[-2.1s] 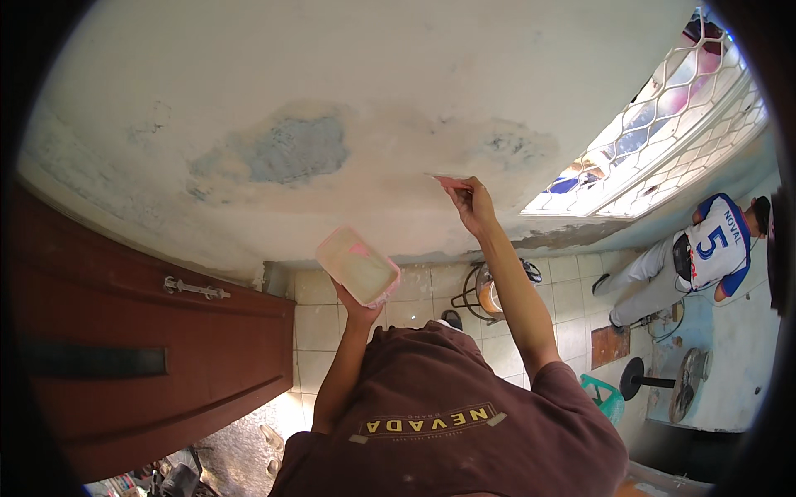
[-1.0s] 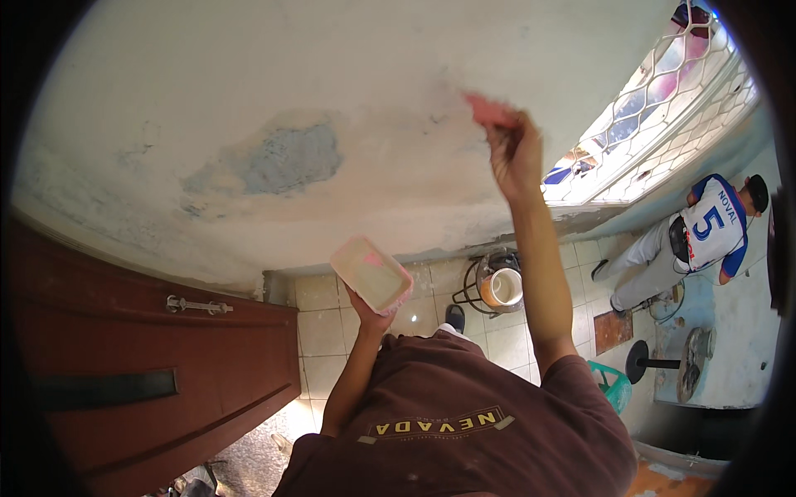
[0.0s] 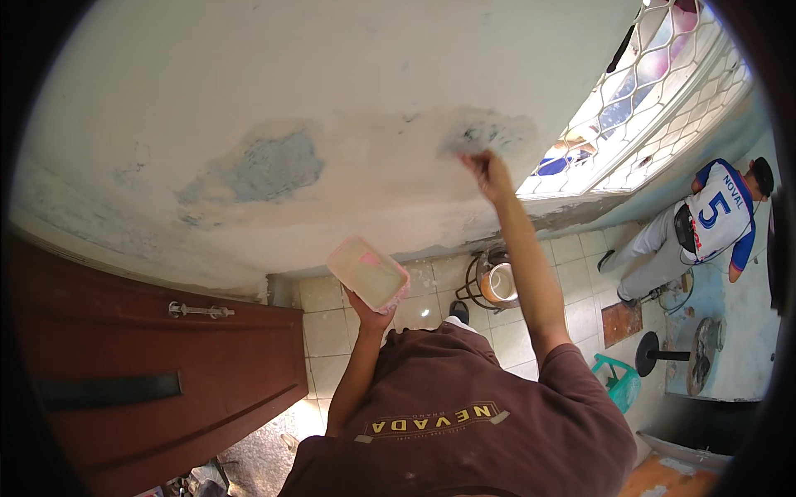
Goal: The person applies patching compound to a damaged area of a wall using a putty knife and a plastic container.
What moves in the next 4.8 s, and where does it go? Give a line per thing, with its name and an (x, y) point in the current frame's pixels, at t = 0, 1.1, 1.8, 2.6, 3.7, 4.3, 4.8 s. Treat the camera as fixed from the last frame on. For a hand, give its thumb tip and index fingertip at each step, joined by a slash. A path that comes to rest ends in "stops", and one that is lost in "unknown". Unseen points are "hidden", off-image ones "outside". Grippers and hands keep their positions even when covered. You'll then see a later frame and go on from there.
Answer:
pink plastic container of patching compound: (368, 273) (422, 265) (439, 256) (447, 243) (428, 258) (434, 255) (451, 247)
red plastic putty knife: (468, 157) (515, 148) (556, 118) (510, 177) (448, 182) (477, 197) (553, 112)
left hand: (345, 277)/(372, 259) (404, 271)/(418, 252) (422, 262)/(434, 243) (429, 245)/(444, 228) (412, 265)/(424, 246) (414, 261)/(427, 241) (432, 249)/(445, 231)
right hand: (482, 150)/(468, 149) (532, 148)/(512, 145) (575, 135)/(552, 119) (525, 174)/(513, 172) (461, 184)/(455, 182) (487, 194)/(481, 192) (570, 117)/(562, 113)

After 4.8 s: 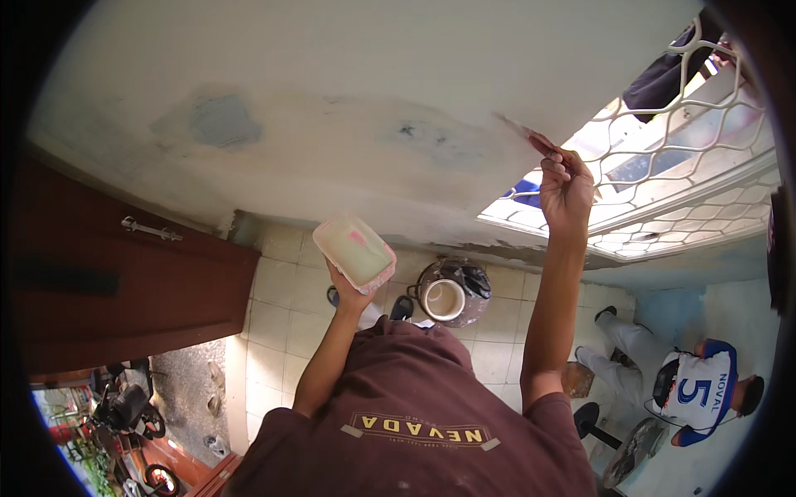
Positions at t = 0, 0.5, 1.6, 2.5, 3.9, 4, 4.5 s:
pink plastic container of patching compound: (354, 255) (369, 256) (276, 253) (229, 265) (225, 268) (226, 271) (238, 287)
red plastic putty knife: (532, 138) (460, 171) (353, 65) (260, 136) (220, 243) (222, 250) (228, 277)
left hand: (332, 249)/(356, 235) (337, 250)/(364, 235) (255, 246)/(280, 235) (209, 263)/(229, 250) (199, 265)/(223, 248) (201, 263)/(225, 246) (217, 276)/(243, 260)
right hand: (555, 151)/(545, 142) (452, 175)/(448, 177) (391, 81)/(374, 94) (272, 145)/(267, 143) (228, 234)/(233, 236) (231, 241)/(236, 243) (229, 283)/(234, 278)

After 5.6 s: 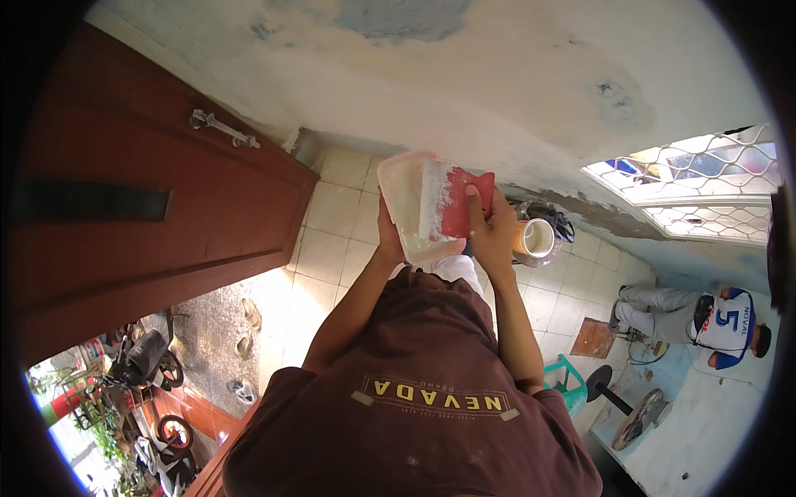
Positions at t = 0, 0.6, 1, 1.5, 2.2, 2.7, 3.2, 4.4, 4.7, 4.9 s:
pink plastic container of patching compound: (412, 206) (399, 189) (386, 177) (389, 166) (399, 172) (406, 173) (394, 165) (387, 176) (375, 175) (384, 174)
red plastic putty knife: (455, 203) (502, 149) (522, 38) (476, 81) (506, 111) (573, 44) (503, 20) (496, 115) outside outside
left hand: (383, 189)/(422, 177) (363, 185)/(395, 167) (352, 176)/(376, 154) (350, 169)/(374, 145) (365, 173)/(393, 150) (369, 170)/(396, 152) (362, 159)/(389, 142) (352, 170)/(381, 153) (338, 173)/(366, 154) (345, 169)/(374, 153)
right hand: (470, 193)/(469, 192) (523, 150)/(512, 143) (536, 42)/(518, 27) (501, 77)/(485, 73) (520, 103)/(509, 101) (594, 59)/(580, 52) (527, 19)/(509, 23) (510, 101)/(497, 101) (545, 2)/outside (588, 5)/outside

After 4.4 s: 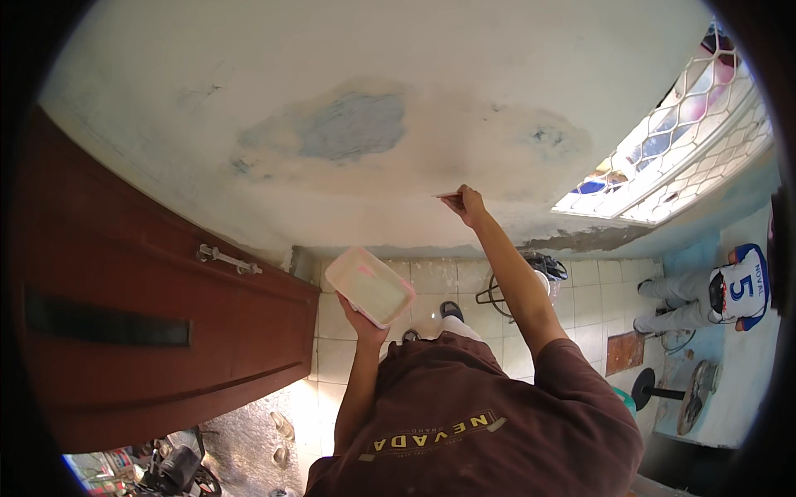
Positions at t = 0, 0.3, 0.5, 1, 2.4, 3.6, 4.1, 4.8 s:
red plastic putty knife: (450, 199) (429, 83) (459, 58) (474, 53) (474, 131) (432, 94) (393, 157) (401, 263)
right hand: (459, 182)/(447, 186) (453, 82)/(430, 75) (483, 74)/(456, 65) (501, 76)/(487, 60) (493, 137)/(480, 131) (463, 101)/(447, 86) (407, 155)/(392, 154) (419, 266)/(419, 261)

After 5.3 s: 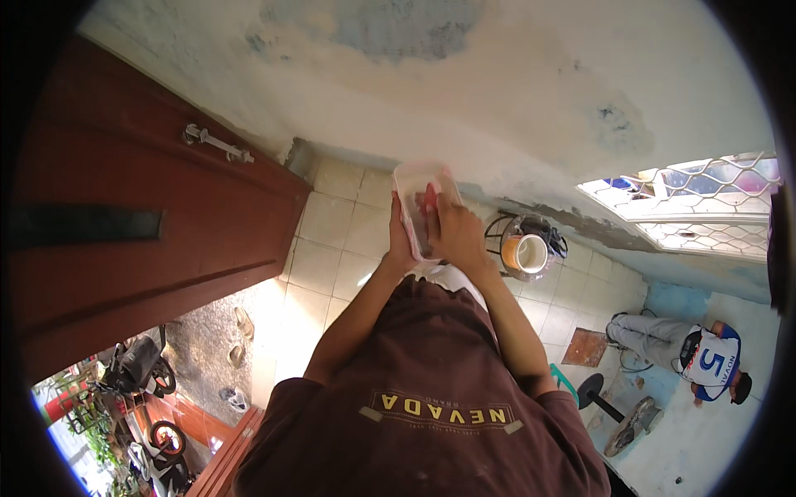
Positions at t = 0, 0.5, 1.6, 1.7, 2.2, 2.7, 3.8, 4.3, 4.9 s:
pink plastic container of patching compound: (422, 209) (409, 219) (460, 208) (474, 213) (513, 229) (512, 238) (494, 216) (489, 200) (467, 193)
red plastic putty knife: (430, 203) (437, 203) (534, 203) (553, 202) (561, 176) (596, 188) (542, 165) (639, 158) (623, 133)
left hand: (394, 193)/(433, 184) (375, 202)/(416, 186) (433, 200)/(463, 185) (449, 204)/(476, 190) (493, 223)/(510, 211) (491, 236)/(510, 220) (474, 212)/(492, 200) (463, 186)/(488, 176) (442, 179)/(466, 170)
right hand: (437, 206)/(444, 203) (442, 208)/(450, 209) (548, 210)/(543, 201) (564, 208)/(560, 201) (571, 172)/(565, 167) (608, 188)/(603, 184) (549, 163)/(544, 158) (649, 169)/(646, 157) (631, 139)/(625, 133)

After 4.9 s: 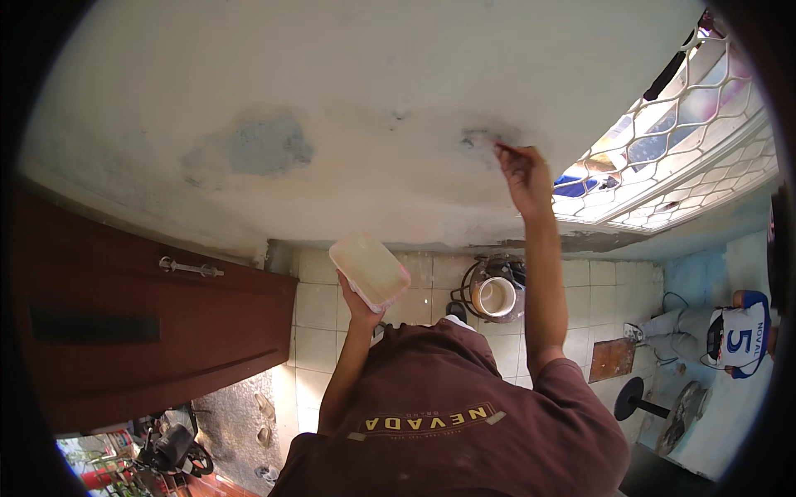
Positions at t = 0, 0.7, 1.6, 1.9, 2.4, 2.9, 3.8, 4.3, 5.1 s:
pink plastic container of patching compound: (369, 272) (391, 277) (430, 299) (434, 293) (430, 300) (430, 293) (433, 313) (438, 302) (461, 289)
red plastic putty knife: (507, 149) (495, 205) (472, 219) (535, 170) (458, 234) (547, 133) (521, 192) (524, 223) (521, 281)
left hand: (341, 267)/(365, 251) (365, 274)/(390, 260) (403, 302)/(423, 286) (408, 294)/(432, 279) (404, 302)/(424, 284) (399, 301)/(424, 277) (408, 314)/(430, 299) (412, 304)/(434, 285) (431, 283)/(452, 263)
right hand: (520, 150)/(510, 148) (506, 203)/(494, 200) (480, 215)/(470, 216) (549, 170)/(538, 168) (469, 230)/(463, 231) (572, 146)/(550, 133) (532, 192)/(527, 195) (537, 219)/(533, 219) (529, 278)/(527, 269)

